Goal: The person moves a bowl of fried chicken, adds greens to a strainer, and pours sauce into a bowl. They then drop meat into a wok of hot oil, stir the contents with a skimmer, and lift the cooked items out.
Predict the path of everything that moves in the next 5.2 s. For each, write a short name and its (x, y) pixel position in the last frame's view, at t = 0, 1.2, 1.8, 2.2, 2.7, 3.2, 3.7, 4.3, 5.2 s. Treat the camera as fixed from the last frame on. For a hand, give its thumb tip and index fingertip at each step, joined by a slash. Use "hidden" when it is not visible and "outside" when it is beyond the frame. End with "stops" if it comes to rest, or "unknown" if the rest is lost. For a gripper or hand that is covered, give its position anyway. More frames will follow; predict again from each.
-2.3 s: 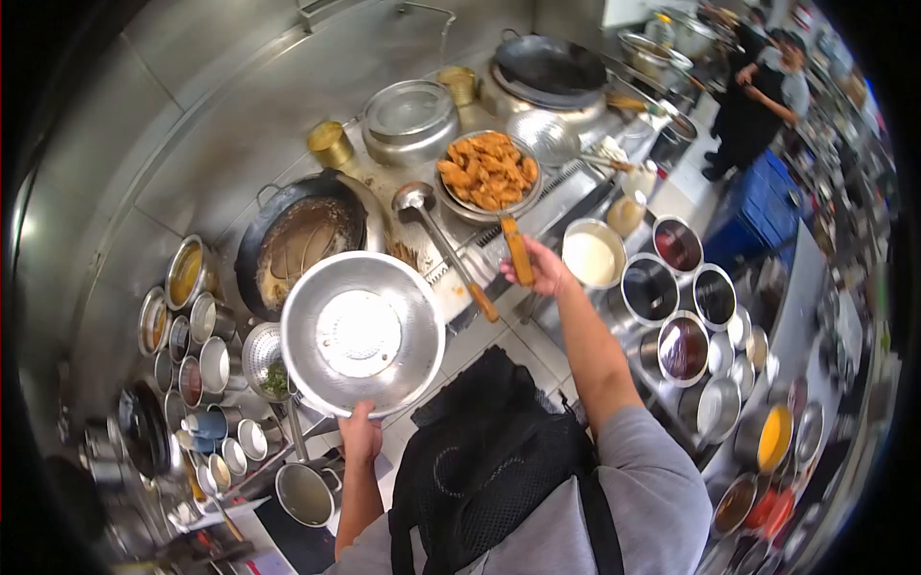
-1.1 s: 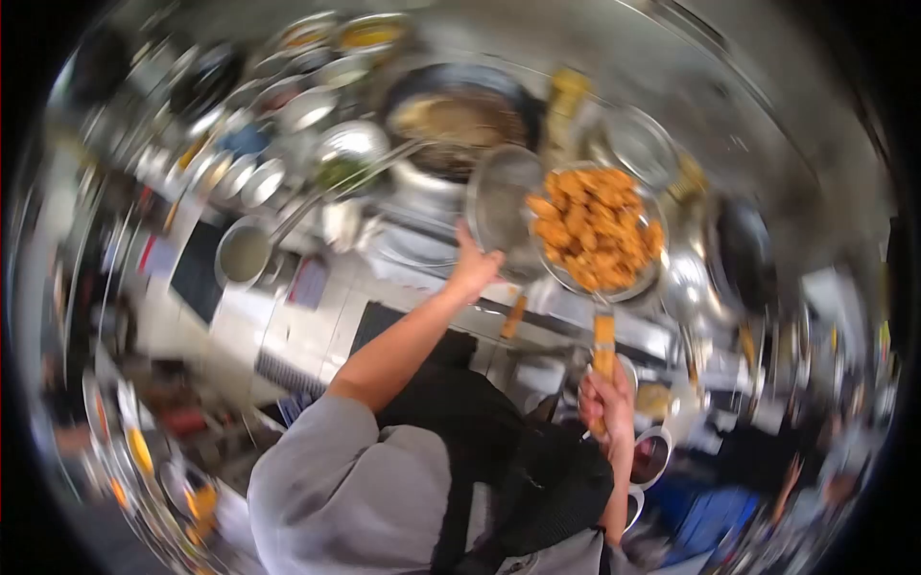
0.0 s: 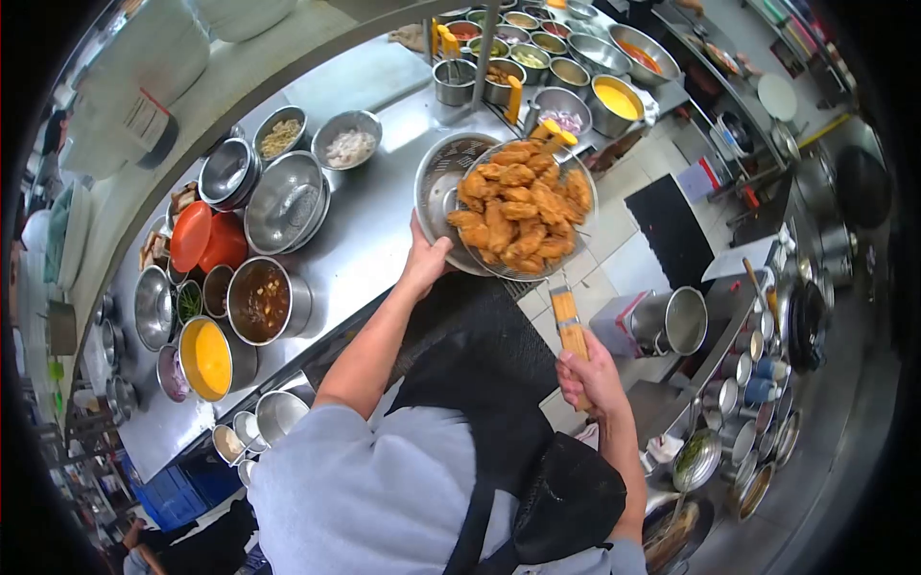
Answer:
large steel colander bowl: (458, 194) (420, 173) (420, 173) (420, 173) (420, 178) (416, 169) (416, 169) (416, 169) (432, 166)
wire spider strainer with wooden handle: (527, 210) (435, 145) (444, 148) (449, 147) (439, 150) (438, 142) (423, 143) (431, 125) (448, 106)
pile of fried chicken: (521, 207) (418, 150) (425, 169) (433, 163) (420, 169) (434, 161) (420, 172) (419, 162) (426, 165)
left hand: (449, 238)/(421, 200) (443, 192)/(389, 162) (443, 209)/(434, 208) (411, 180)/(376, 185) (417, 218)/(398, 217) (460, 181)/(403, 122) (470, 172)/(422, 125) (460, 186)/(422, 156) (446, 204)/(415, 212)
right hand: (563, 350)/(564, 334) (518, 230)/(511, 217) (525, 218)/(524, 211) (537, 217)/(532, 207) (549, 203)/(537, 194) (553, 198)/(535, 176) (537, 225)/(523, 183) (531, 224)/(522, 181) (555, 193)/(541, 164)

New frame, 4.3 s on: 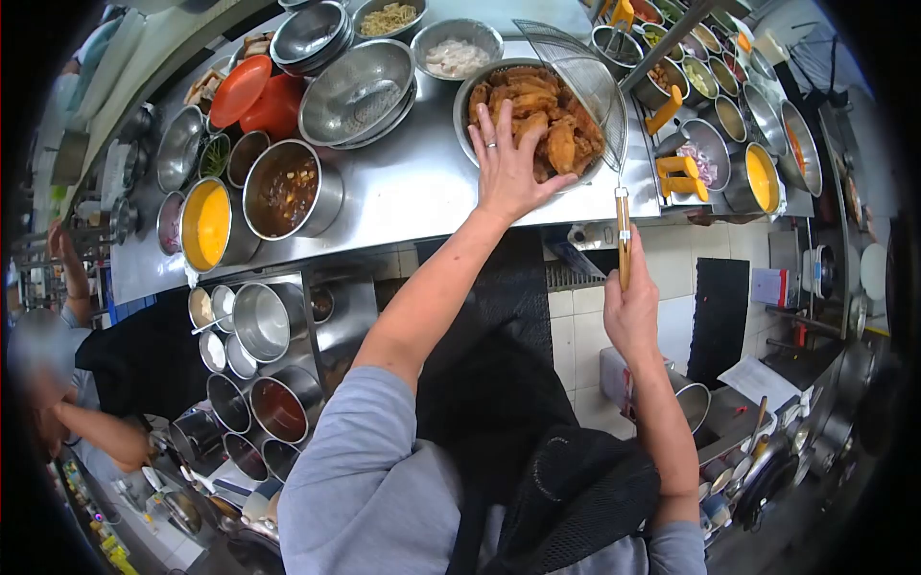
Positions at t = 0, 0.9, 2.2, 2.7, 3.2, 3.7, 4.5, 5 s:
large steel colander bowl: (527, 126) (545, 135) (248, 390) (204, 416) (224, 394) (513, 245) (618, 151) (618, 151)
wire spider strainer with wooden handle: (573, 91) (603, 80) (414, 67) (500, 101) (569, 132) (756, 210) (741, 396) outside
pile of fried chicken: (534, 122) (538, 127) (255, 362) (206, 402) (224, 385) (512, 237) (617, 149) (617, 149)
left hand: (566, 174)/(542, 118) (539, 182)/(499, 170) (302, 402)/(284, 383) (253, 422)/(238, 400) (272, 423)/(253, 395) (483, 299)/(472, 257) (623, 289)/(616, 280) (590, 473)/(582, 460)
right hand: (620, 271)/(641, 221) (661, 247)/(664, 205) (581, 320)/(573, 288) (580, 313)/(572, 289) (600, 330)/(591, 308) (698, 370)/(690, 347) (639, 445)/(633, 439) (561, 566)/(563, 565)

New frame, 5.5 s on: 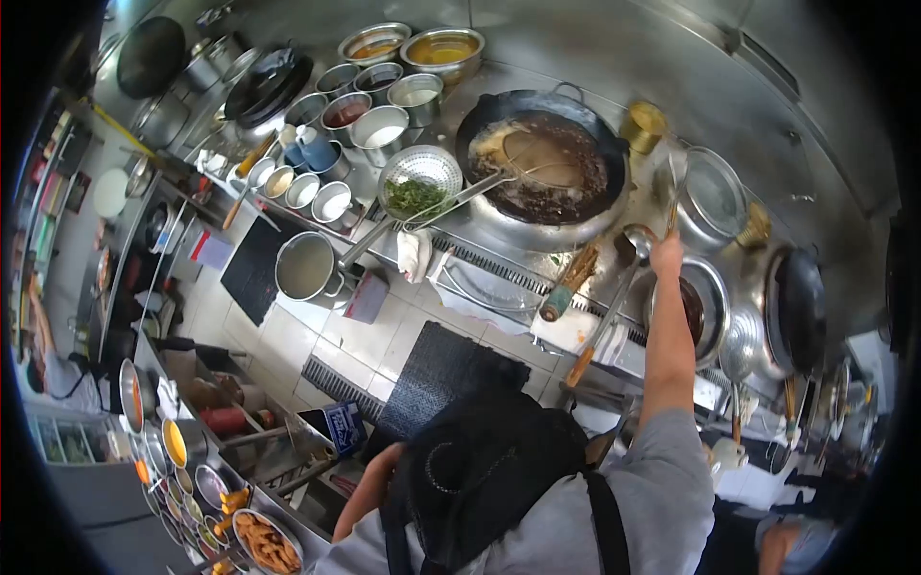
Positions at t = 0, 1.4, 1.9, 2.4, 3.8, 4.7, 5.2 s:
wire spider strainer with wooden handle: (676, 170) (243, 209) (477, 101) (691, 308) (339, 138) (513, 146) (509, 150)
left hand: (415, 447)/(406, 438) (309, 313)/(314, 308) (376, 318)/(375, 297) (431, 312)/(434, 295) (334, 253)/(334, 260) (461, 178)/(452, 177) (365, 263)/(357, 250)
right hand: (662, 234)/(671, 226) (390, 347)/(388, 329) (462, 292)/(467, 290) (630, 375)/(615, 378) (474, 208)/(477, 212) (494, 221)/(496, 223) (450, 322)/(449, 328)

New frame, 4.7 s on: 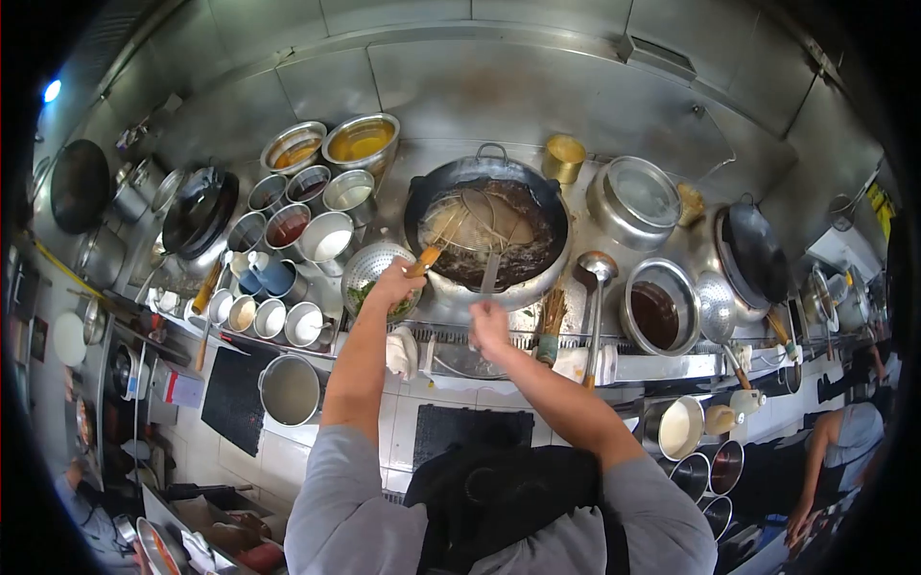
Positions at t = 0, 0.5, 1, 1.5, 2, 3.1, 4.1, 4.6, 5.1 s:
small steel bowl: hidden hidden hidden hidden hidden hidden outside (327, 519) (318, 494)
left hand: (425, 269)/(415, 269) (367, 378)/(355, 368) (374, 474)/(369, 469) (454, 543)/(451, 546) outside unknown
right hand: (470, 301)/(471, 301) (459, 404)/(458, 409) (546, 385)/(535, 387) (509, 368)/(505, 370) (368, 455)/(373, 454) (376, 548)/(380, 543) (376, 528)/(377, 524) (334, 351)/(335, 359) (340, 366)/(345, 368)

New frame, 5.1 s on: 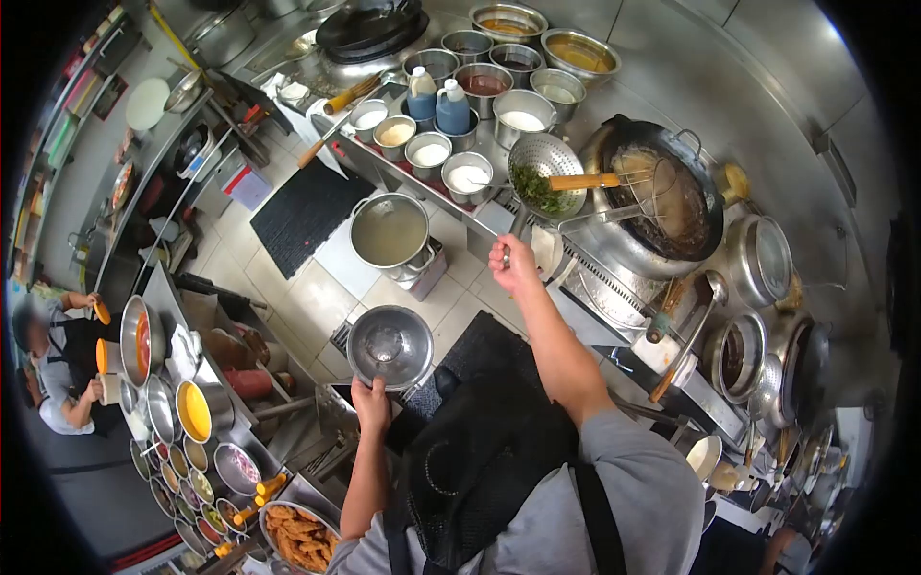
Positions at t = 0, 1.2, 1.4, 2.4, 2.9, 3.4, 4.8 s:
perforated steel skimmer ladle: (547, 175) (514, 104) (500, 95) (373, 209) (329, 254) (304, 393) outside
green leafy herbs: (535, 188) (505, 116) (492, 108) (391, 214) (348, 282) (337, 453) outside
small steel bowl: (390, 348) (404, 265) (411, 260) (361, 276) (343, 325) (332, 464) outside
left hand: (379, 373)/(377, 363) (393, 288)/(393, 281) (400, 283)/(400, 275) (368, 288)/(365, 288) (350, 334)/(347, 334) (347, 475)/(338, 465) outside
right hand: (499, 231)/(502, 236) (500, 172)/(502, 177) (486, 173)/(489, 176) (470, 328)/(478, 312) (465, 353)/(469, 336) (446, 434)/(440, 419) (404, 546)/(394, 547)

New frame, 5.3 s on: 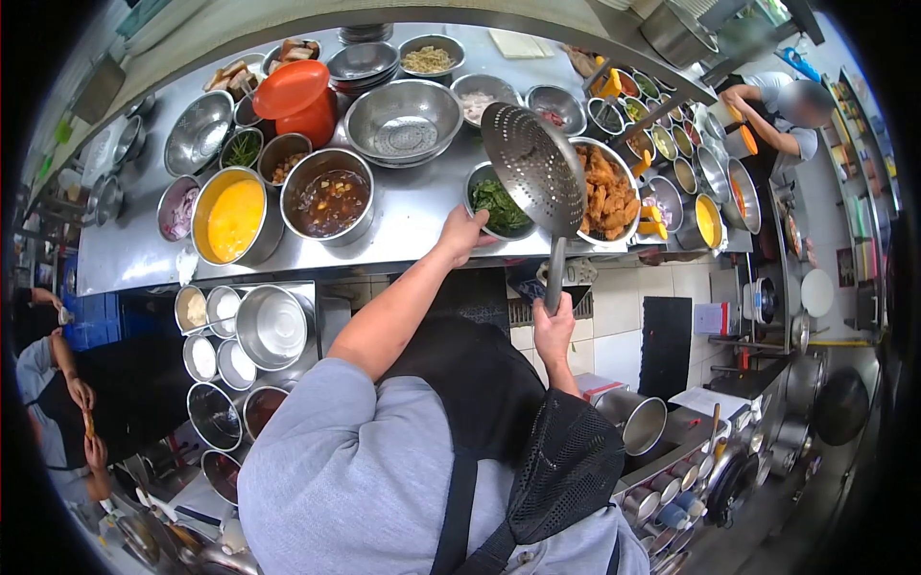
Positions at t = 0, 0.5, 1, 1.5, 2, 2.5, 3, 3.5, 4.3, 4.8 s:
perforated steel skimmer ladle: (534, 168) (556, 167) (554, 173) (566, 175) (679, 305) (676, 504) (668, 545) (665, 554) (656, 563) (630, 565)
left hand: (488, 207)/(488, 206) (524, 172)/(516, 161) (538, 170)/(534, 163) (473, 199)/(474, 194) (474, 192)/(474, 183) (456, 196)/(458, 195) (476, 215)/(462, 227) (608, 359)/(598, 358) (646, 519)/(652, 523) (636, 515)/(637, 525)
right hand: (542, 295)/(552, 293) (543, 307)/(551, 308) (546, 316)/(555, 315) (557, 315)/(566, 316) (574, 379)/(579, 378) (624, 465)/(620, 470) (641, 505)/(633, 509) (635, 524)/(635, 526) (630, 540)/(629, 542) (614, 538)/(605, 542)

